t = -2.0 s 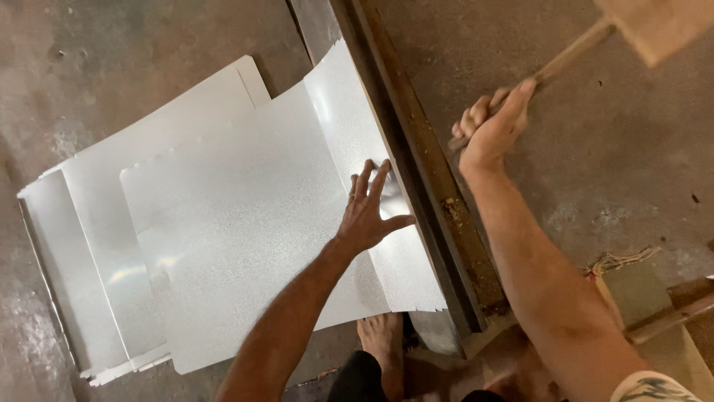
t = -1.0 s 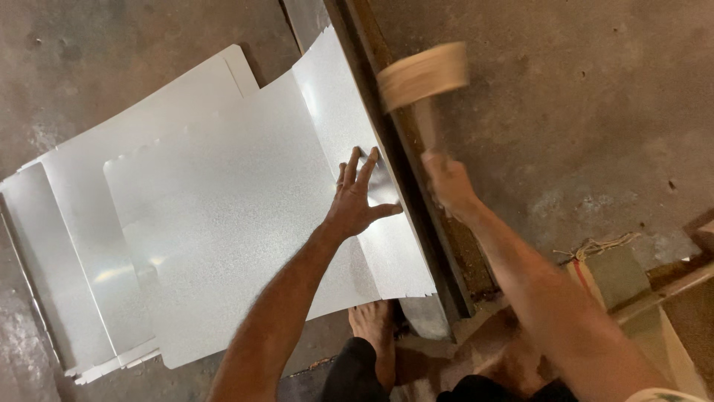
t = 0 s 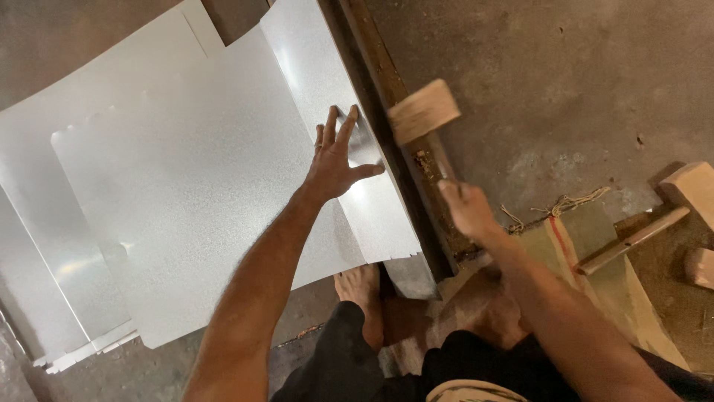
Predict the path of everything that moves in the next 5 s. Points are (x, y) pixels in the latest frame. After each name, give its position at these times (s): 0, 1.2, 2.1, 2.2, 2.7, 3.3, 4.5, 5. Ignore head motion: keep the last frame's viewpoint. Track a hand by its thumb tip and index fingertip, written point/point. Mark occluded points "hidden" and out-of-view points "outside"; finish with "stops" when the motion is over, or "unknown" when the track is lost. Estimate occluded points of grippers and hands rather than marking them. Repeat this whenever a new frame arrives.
wooden mallet with a dark handle: (430, 128) (438, 192) (456, 186) (468, 159) (408, 96) outside (554, 157) (554, 157)
shiny metal sheet with a folded edge: (229, 173) (227, 167) (235, 165) (243, 165) (242, 176) (244, 174) outside (99, 181)
right hand: (462, 172)/(454, 186) (478, 232)/(481, 256) (482, 237)/(476, 253) (475, 213)/(473, 232) (442, 140)/(438, 161) (407, 39)/(408, 65) (528, 236)/(526, 243) (442, 269)/(444, 263)

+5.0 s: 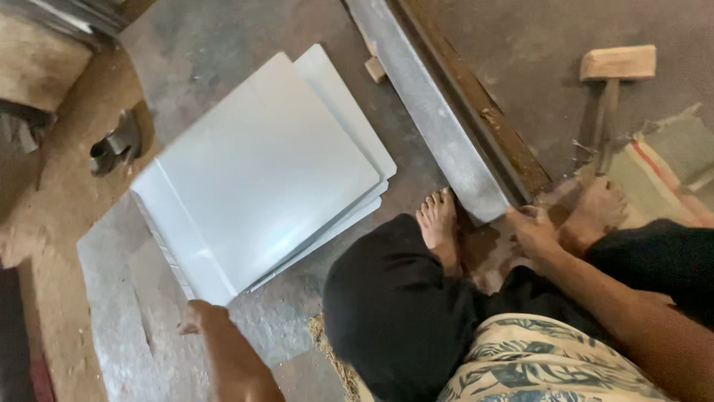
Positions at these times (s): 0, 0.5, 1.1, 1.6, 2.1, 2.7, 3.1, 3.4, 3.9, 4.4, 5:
long steel rail: (430, 95) (430, 95) (417, 90) (427, 106) (428, 107) (428, 95) (408, 69) (405, 61) (412, 86) stops
small mallet with a light handle: (374, 67) (374, 67) (365, 47) (299, 137) (287, 206) (296, 322) (309, 352) (317, 370) outside stops
left hand: (187, 293)/(180, 305) (353, 109)/(348, 98) (381, 87)/(372, 61) (321, 157)/(299, 138) (311, 217)/(290, 210) (409, 246)/(404, 224) (388, 332)/(381, 312) (393, 328)/(380, 313) (450, 363)/(441, 361) (433, 212)/(387, 186) (414, 160)/(363, 147)
right hand: (518, 204)/(522, 206) (519, 226)/(515, 233) (527, 229)/(514, 237) (537, 225)/(519, 245) (516, 216)/(507, 225) (516, 204)/(511, 214) (497, 174)/(494, 185) (476, 151)/(474, 161) (563, 224)/(579, 210) (499, 227)/(506, 198) (457, 128)/(476, 75)

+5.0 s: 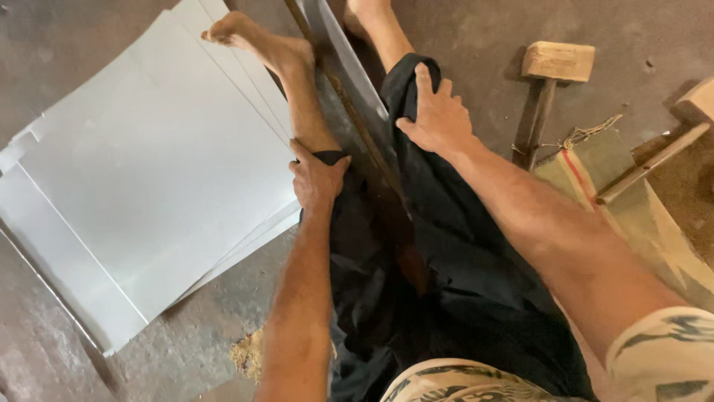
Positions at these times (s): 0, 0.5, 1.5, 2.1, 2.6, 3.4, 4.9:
shiny metal sheet with a folded edge: (139, 184) (139, 184) (139, 184) (139, 184) (139, 184) (139, 184) (154, 188)
long steel rail: (348, 73) (348, 73) (348, 73) (348, 73) (348, 73) (375, 113) (413, 191)
left hand: (351, 162)/(287, 142) (364, 195)/(322, 169) (391, 258)/(345, 217) (373, 230)/(340, 202) (414, 339)/(409, 311) (262, 188)/(269, 187) (233, 253)/(249, 243)
right hand: (400, 128)/(424, 65) (410, 174)/(426, 118) (433, 250)/(450, 188) (436, 225)/(452, 174) (487, 377)/(479, 356) (390, 210)/(381, 212) (285, 155)/(292, 162)

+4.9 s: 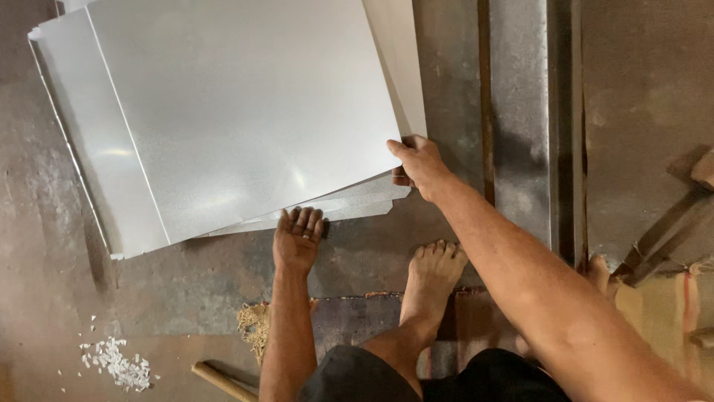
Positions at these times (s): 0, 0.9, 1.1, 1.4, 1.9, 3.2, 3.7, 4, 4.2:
shiny metal sheet with a folded edge: (223, 106) (397, 122) (387, 115) (379, 116) (446, 127) (388, 124) (381, 122) (416, 90) (411, 88)
left hand: (280, 213)/(296, 207) (331, 221)/(317, 206) (282, 217)/(247, 202) (285, 220)/(250, 203) (280, 202)/(244, 188) (231, 185)/(216, 183) (460, 121)/(482, 104) (526, 169)/(532, 158) (522, 168)/(528, 157)
right hand: (390, 142)/(392, 152) (604, 216)/(615, 202) (601, 228)/(619, 212) (583, 219)/(583, 214) (655, 215)/(666, 201) (576, 240)/(599, 198) (547, 217)/(544, 206) (540, 227)/(540, 217) (595, 219)/(603, 210)

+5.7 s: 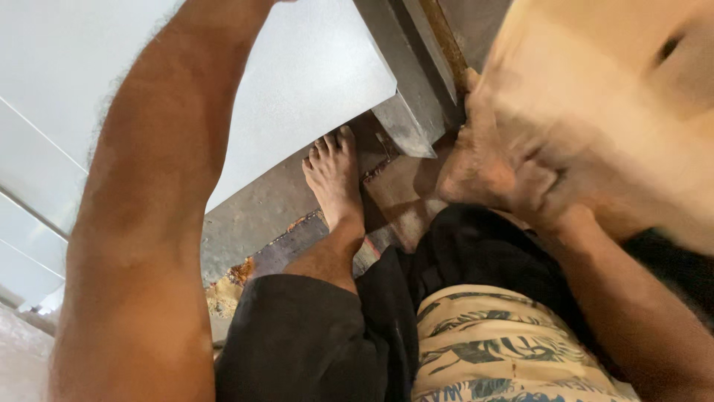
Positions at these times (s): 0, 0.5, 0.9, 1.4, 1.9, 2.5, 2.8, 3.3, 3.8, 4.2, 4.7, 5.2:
wooden mallet with a dark handle: (614, 112) (523, 3) (620, 18) outside outside outside outside outside outside outside outside outside
shiny metal sheet with a folded edge: hidden (123, 50) (120, 40) (100, 42) (104, 30) (106, 32) (100, 37) (102, 36) (101, 32) (102, 33) (96, 29) (93, 20)
right hand: (495, 128)/(514, 120) (537, 108)/(520, 121) (553, 89)/(519, 118) outside outside outside outside outside outside outside outside outside

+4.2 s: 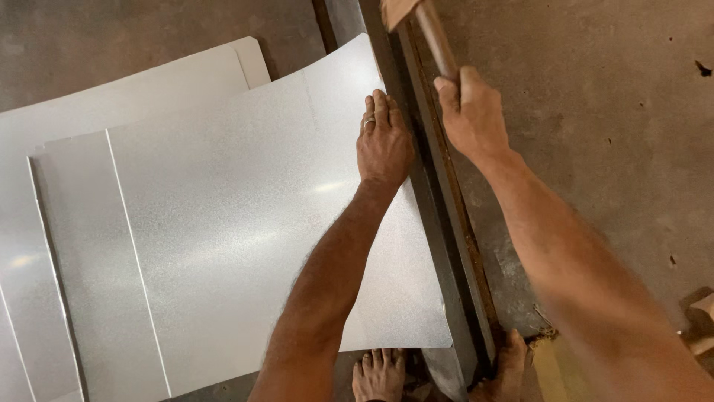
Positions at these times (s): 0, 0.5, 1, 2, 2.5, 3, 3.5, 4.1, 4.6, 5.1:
wooden mallet with a dark handle: (415, 13) (398, 21) (464, 81) (495, 160) (474, 208) (451, 274) (492, 288) (426, 82) (467, 94) (545, 106)
shiny metal sheet with a folded edge: (245, 232) (246, 233) (251, 232) (246, 233) (251, 234) (252, 236) (254, 235) (270, 242) stops
left hand: (397, 125)/(385, 96) (407, 131)/(385, 95) (406, 219)/(384, 143) (398, 216)/(378, 141) (392, 215)/(376, 143) (388, 214)/(376, 145) (392, 207)/(384, 140) (403, 217)/(386, 140) stops
right hand: (441, 90)/(450, 99) (434, 90)/(449, 97) (469, 137)/(478, 133) (490, 237)/(497, 243) (496, 297)/(510, 302) (498, 352)/(521, 354) (511, 361)/(525, 363) (458, 141)/(456, 145) (461, 132)/(448, 141) (502, 131)/(486, 131)

